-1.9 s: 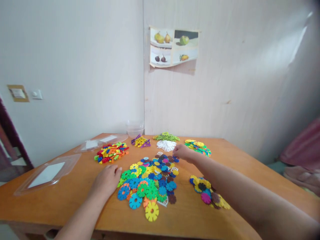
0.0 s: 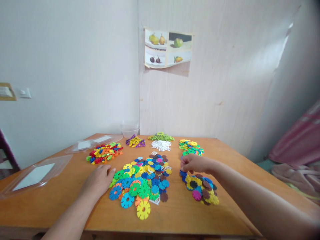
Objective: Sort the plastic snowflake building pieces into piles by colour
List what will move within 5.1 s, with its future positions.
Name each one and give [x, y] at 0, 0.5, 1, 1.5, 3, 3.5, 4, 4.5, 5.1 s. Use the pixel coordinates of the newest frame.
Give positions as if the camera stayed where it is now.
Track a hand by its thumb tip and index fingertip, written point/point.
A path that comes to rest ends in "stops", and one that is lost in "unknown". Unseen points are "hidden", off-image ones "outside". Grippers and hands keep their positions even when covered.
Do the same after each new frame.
small yellow snowflake disc: [169, 171] [169, 171] [168, 171] [184, 173] hidden hidden hidden hidden hidden
small blue snowflake disc: hidden hidden hidden [166, 183] [166, 181] [178, 170] [185, 180] hidden hidden
small dark blue snowflake disc: hidden hidden hidden hidden hidden hidden [155, 182] [156, 181] [179, 174]
right hand: [184, 171]/[184, 171] [175, 169]/[176, 168] [169, 173]/[171, 169] [184, 170]/[185, 169] [169, 183]/[170, 180] [180, 168]/[183, 173] [185, 175]/[186, 176] [158, 185]/[159, 182] [180, 172]/[183, 175]

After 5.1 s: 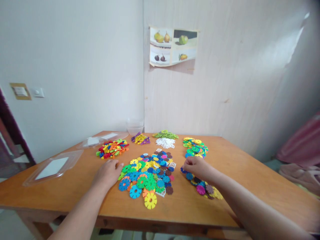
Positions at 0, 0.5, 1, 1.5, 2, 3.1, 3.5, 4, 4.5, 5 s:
large yellow snowflake disc: [150, 201] [150, 201] [150, 201] [150, 201] [150, 201] [150, 201] [150, 197] [191, 150] hidden hidden
small brown snowflake disc: [170, 191] [170, 191] [169, 191] [169, 188] [176, 180] hidden hidden hidden hidden hidden
right hand: [185, 168]/[188, 171] [189, 170]/[192, 174] [171, 193]/[175, 191] [173, 191]/[174, 188] [180, 178]/[183, 180] [157, 202]/[162, 198] [150, 203]/[156, 195] [195, 151]/[196, 154] [201, 154]/[203, 156] [201, 150]/[203, 151]

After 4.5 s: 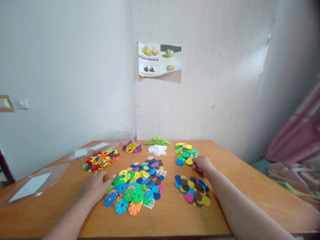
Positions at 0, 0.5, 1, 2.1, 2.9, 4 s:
large green snowflake disc: [130, 195] [130, 195] [130, 195] [145, 175] [186, 154] hidden
left hand: [114, 174]/[107, 176] [114, 175]/[107, 176] [113, 175]/[107, 178] [123, 211]/[117, 178] [134, 196]/[125, 174] [135, 198]/[126, 175]
right hand: [191, 160]/[193, 161] [191, 156]/[192, 157] [152, 191]/[151, 190] [145, 174]/[146, 177] [194, 151]/[195, 152] [183, 151]/[183, 152]

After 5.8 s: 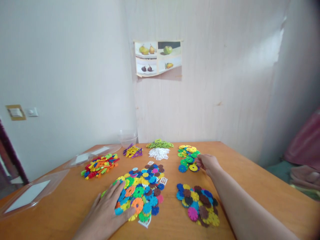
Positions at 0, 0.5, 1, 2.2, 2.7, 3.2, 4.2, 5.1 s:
large orange snowflake disc: [138, 205] [138, 205] [138, 205] [149, 183] [197, 159] [192, 155] stops
small light blue snowflake disc: hidden hidden [149, 208] [149, 208] [149, 208] [149, 208] [149, 208] [169, 174]
right hand: [196, 157]/[199, 157] [197, 158]/[197, 156] [164, 173]/[164, 175] [155, 182]/[156, 183] [198, 156]/[200, 157] unknown

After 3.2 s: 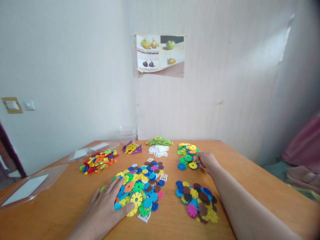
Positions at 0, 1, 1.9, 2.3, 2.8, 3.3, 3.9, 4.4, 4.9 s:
small light blue snowflake disc: [147, 203] [148, 204] [169, 171] [180, 184] stops
large yellow snowflake disc: [137, 199] [137, 199] [137, 199] [137, 199] [137, 199] [139, 202] [190, 152] [192, 150] hidden
left hand: [130, 202]/[123, 179] [130, 202]/[125, 180] [128, 201]/[124, 179] [129, 201]/[123, 179] [131, 201]/[125, 179] [131, 202]/[125, 180] [134, 200]/[124, 178] [137, 197]/[128, 176] [137, 197]/[128, 176]

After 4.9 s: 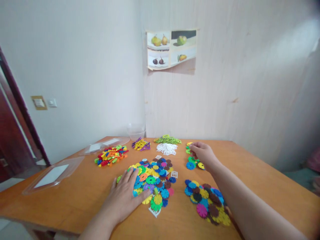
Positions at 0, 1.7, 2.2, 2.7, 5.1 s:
large green snowflake disc: [150, 180] [200, 146] [201, 150] hidden hidden
left hand: [146, 191]/[138, 170] [133, 155]/[137, 161] stops

